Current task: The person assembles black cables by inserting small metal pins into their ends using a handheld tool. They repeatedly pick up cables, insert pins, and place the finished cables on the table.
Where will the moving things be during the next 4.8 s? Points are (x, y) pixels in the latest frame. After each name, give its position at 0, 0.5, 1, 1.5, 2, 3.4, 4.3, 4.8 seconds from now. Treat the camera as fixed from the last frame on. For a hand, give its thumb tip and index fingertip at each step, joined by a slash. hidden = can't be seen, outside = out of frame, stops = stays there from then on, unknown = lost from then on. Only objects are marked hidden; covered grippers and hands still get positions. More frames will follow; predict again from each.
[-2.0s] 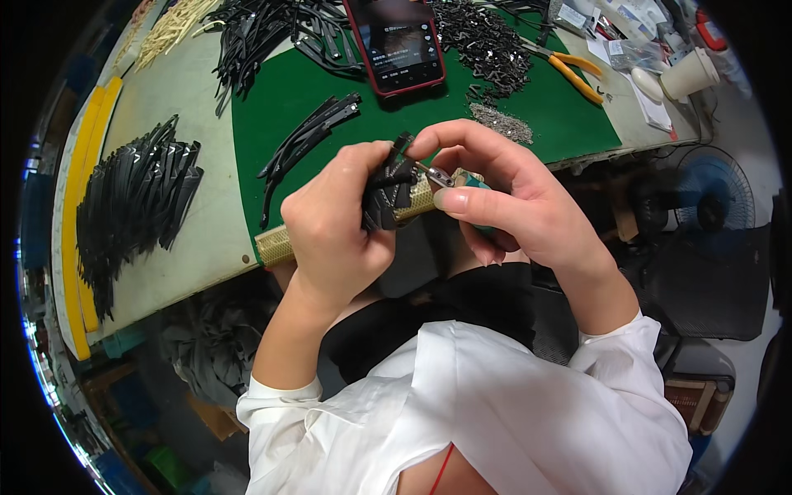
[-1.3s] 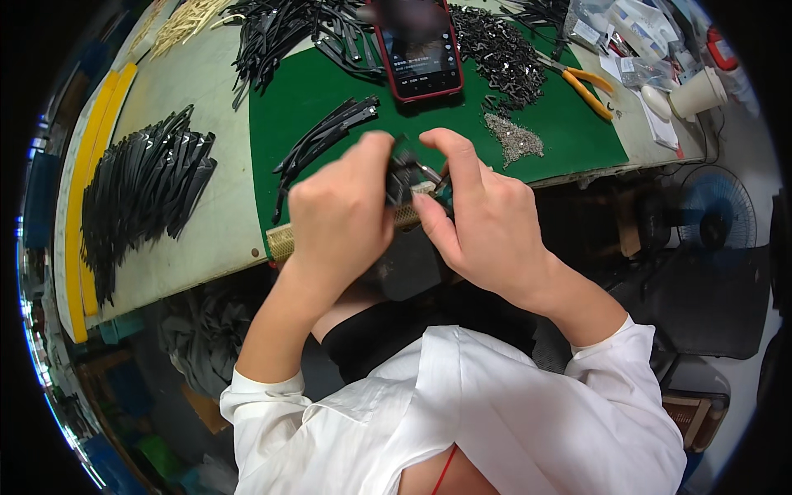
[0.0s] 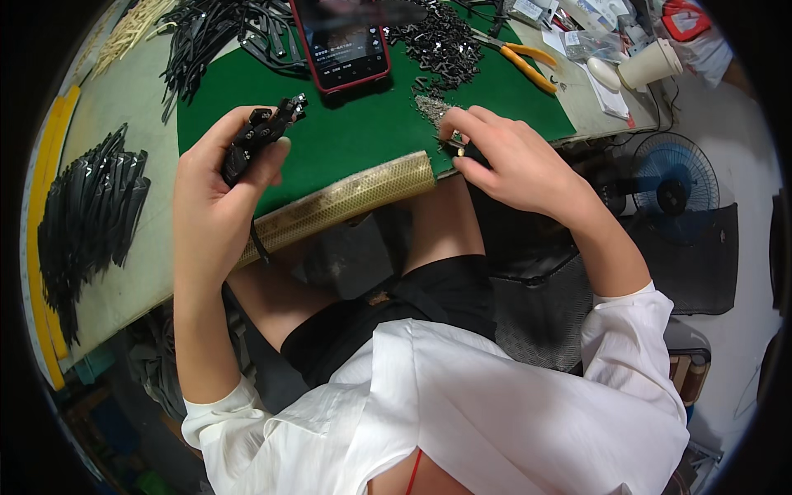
teal-handled pin tool: (470, 148) (443, 155) (403, 214) (380, 191) (482, 155) (444, 138) (395, 215) (429, 174)
bundle of black cable pieces: (251, 144) (317, 199) (334, 216) (323, 185) (234, 146) (266, 177) (331, 213) (248, 117)
left hand: (282, 145)/(277, 120) (315, 177)/(313, 142) (334, 201)/(328, 150) (294, 195)/(302, 153) (248, 145)/(226, 139) (293, 167)/(284, 135) (329, 199)/(318, 149) (247, 132)/(245, 96)
right hand: (464, 156)/(451, 136) (424, 174)/(400, 138) (383, 184)/(357, 163) (362, 218)/(366, 149) (478, 163)/(467, 133) (451, 144)/(433, 122) (378, 184)/(365, 168) (403, 190)/(418, 122)

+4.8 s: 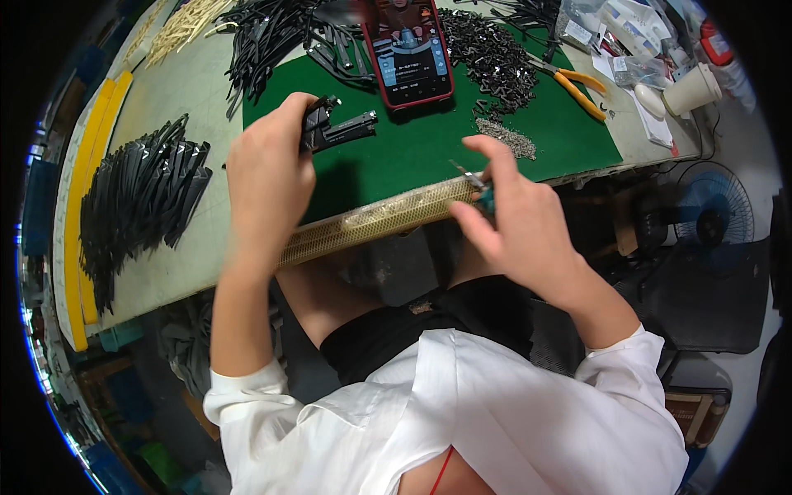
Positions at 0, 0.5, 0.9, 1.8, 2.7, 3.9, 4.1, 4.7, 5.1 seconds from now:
teal-handled pin tool: (485, 193) (529, 177) (521, 181) (511, 170) (505, 162) (454, 202) (432, 192) (533, 182) (532, 189)
bundle of black cable pieces: (316, 124) (300, 121) (344, 164) (346, 171) (351, 186) (389, 226) (386, 205) (321, 108) (324, 127)
left hand: (314, 138)/(313, 103) (340, 136)/(317, 133) (372, 176)/(364, 164) (370, 182)/(370, 144) (378, 191)/(372, 160) (380, 216)/(386, 169) (369, 211)/(382, 170) (334, 130)/(322, 123) (359, 148)/(359, 131)
right hand: (460, 207)/(477, 144) (523, 183)/(517, 161) (519, 185)/(507, 163) (514, 176)/(501, 156) (512, 170)/(497, 147) (428, 199)/(438, 154) (420, 205)/(432, 155) (528, 195)/(515, 170) (526, 198)/(514, 175)

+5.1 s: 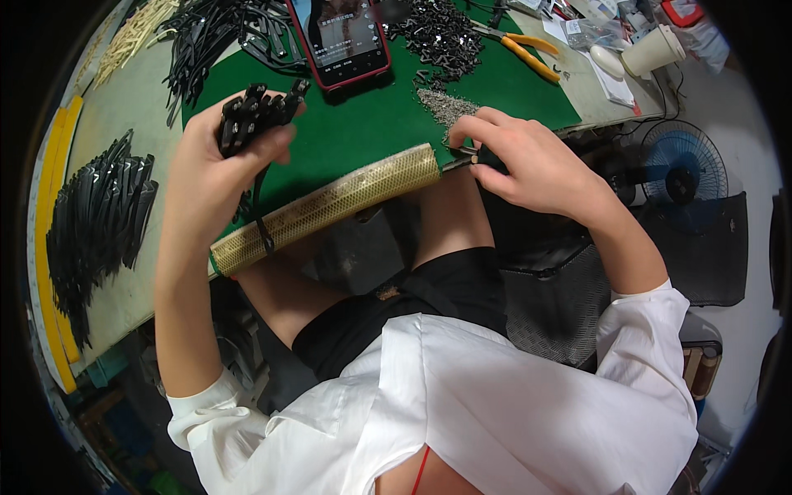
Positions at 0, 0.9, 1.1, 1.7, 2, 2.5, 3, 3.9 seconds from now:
teal-handled pin tool: (485, 157) (461, 140) (418, 172) (393, 211) (369, 177) (427, 178) (448, 175) (486, 151)
bundle of black cable pieces: (254, 119) (281, 177) (295, 191) (323, 218) (315, 173) (275, 30) (237, 95) (247, 100)
left hand: (290, 134)/(291, 118) (323, 159)/(304, 145) (325, 172)/(311, 145) (309, 193)/(314, 152) (291, 189)/(302, 146) (307, 46)/(262, 36) (236, 119)/(227, 111) (260, 116)/(255, 96)
right hand: (480, 167)/(465, 144) (457, 145)/(434, 122) (397, 187)/(360, 147) (376, 182)/(369, 156) (347, 194)/(355, 124) (396, 188)/(396, 137) (417, 186)/(415, 141) (480, 162)/(465, 138)

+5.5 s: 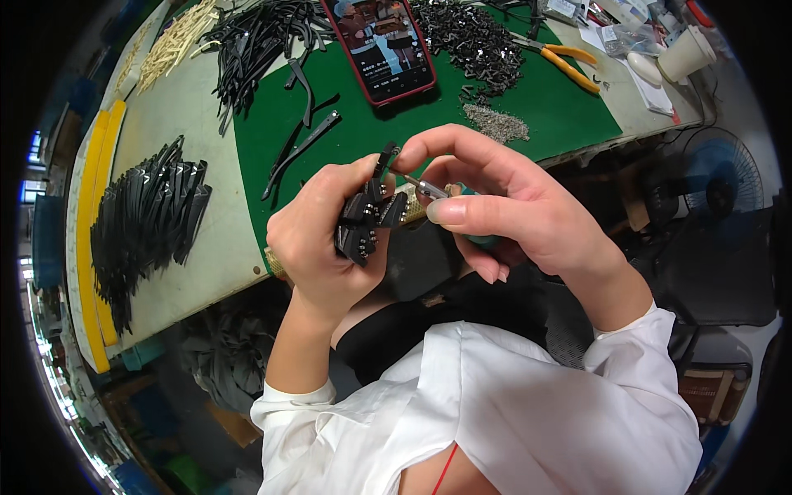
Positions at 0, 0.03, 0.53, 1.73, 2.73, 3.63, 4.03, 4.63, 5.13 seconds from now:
teal-handled pin tool: (460, 200) (459, 201) (448, 199) (532, 158) (517, 156) (469, 204) (471, 201) (501, 180) (540, 151)
bundle of black cable pieces: (366, 217) (365, 217) (384, 215) (236, 55) (281, 134) (385, 218) (399, 229) (283, 125) (225, 79)
curved black cable piece: (295, 131) (295, 131) (295, 131) (295, 131) (295, 131) (295, 131) (295, 131) (295, 131) (244, 112)
left hand: (382, 195)/(374, 160) (381, 196)/(374, 161) (370, 209)/(377, 171) (268, 62)/(267, 52) (327, 131)/(308, 99) (371, 201)/(378, 147) (400, 211)/(382, 162) (276, 137)/(270, 127) (248, 90)/(244, 84)
right hand: (438, 204)/(407, 171) (437, 205)/(406, 172) (416, 205)/(427, 159) (526, 167)/(510, 139) (514, 163)/(496, 141) (447, 202)/(410, 165) (442, 208)/(441, 156) (472, 190)/(482, 129) (519, 157)/(524, 116)

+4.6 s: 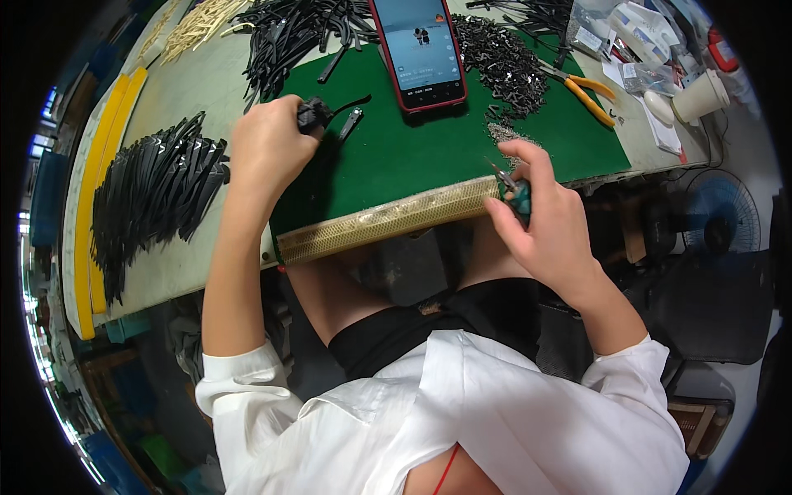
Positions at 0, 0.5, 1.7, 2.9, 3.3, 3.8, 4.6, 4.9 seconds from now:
teal-handled pin tool: (519, 197) (555, 174) (534, 184) (485, 200) (479, 238) (495, 192) (543, 184) (545, 188)
bundle of black cable pieces: (311, 115) (259, 60) (349, 127) (386, 207) (415, 231) (318, 121) (327, 110) (326, 115)
curved black cable piece: (337, 113) (285, 94) hidden hidden hidden hidden hidden hidden
left hand: (302, 126)/(297, 116) (281, 75)/(277, 69) (387, 142)/(382, 99) (406, 190)/(395, 161) (399, 212)/(409, 163) (322, 140)/(318, 118) (351, 130)/(339, 123) (350, 139)/(348, 125)
right hand: (489, 204)/(506, 147) (535, 178)/(544, 140) (530, 190)/(518, 167) (462, 217)/(433, 167) (464, 210)/(445, 183) (474, 203)/(490, 148) (541, 193)/(526, 172) (544, 199)/(526, 174)

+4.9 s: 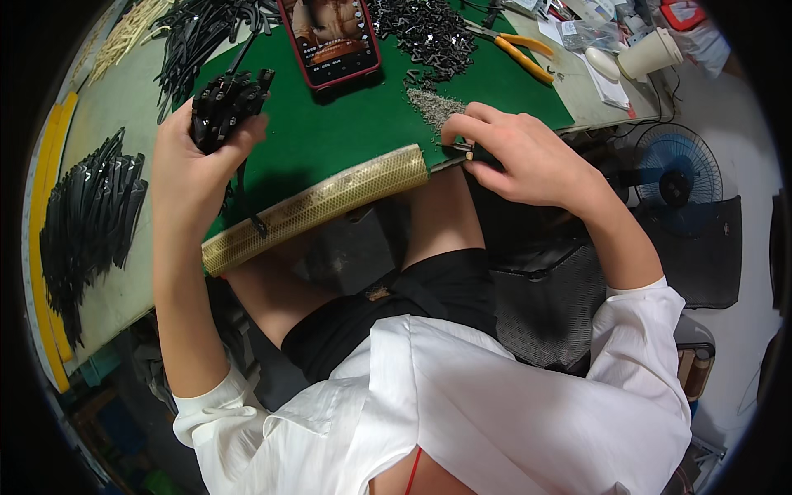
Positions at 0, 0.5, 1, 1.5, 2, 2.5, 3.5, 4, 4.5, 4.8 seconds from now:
teal-handled pin tool: (479, 152) (466, 153) (456, 150) (390, 202) (350, 185) (414, 187) (463, 157) (459, 153) stops
bundle of black cable pieces: (228, 108) (229, 119) (213, 172) (286, 223) (291, 193) (130, 182) hidden hidden (136, 189) (136, 189)
bundle of black cable pieces: hidden hidden hidden (180, 59) (180, 59) (180, 59) (196, 34) (186, 46) (249, 98) (258, 103)
left hand: (254, 129)/(253, 114) (255, 136)/(258, 108) (284, 168)/(271, 136) (297, 195)/(285, 152) (292, 202)/(286, 161) (178, 173)/(137, 165) (216, 56)/(180, 24) (175, 70)/(169, 59) (247, 136)/(229, 83) (273, 116)/(228, 73)
right hand: (478, 165)/(456, 140) (469, 164)/(442, 142) (448, 173)/(421, 143) (364, 190)/(324, 168) (332, 198)/(334, 137) (388, 200)/(381, 153) (437, 167)/(429, 141) (439, 160)/(429, 145) (433, 151)/(424, 137) (436, 159)/(429, 144)

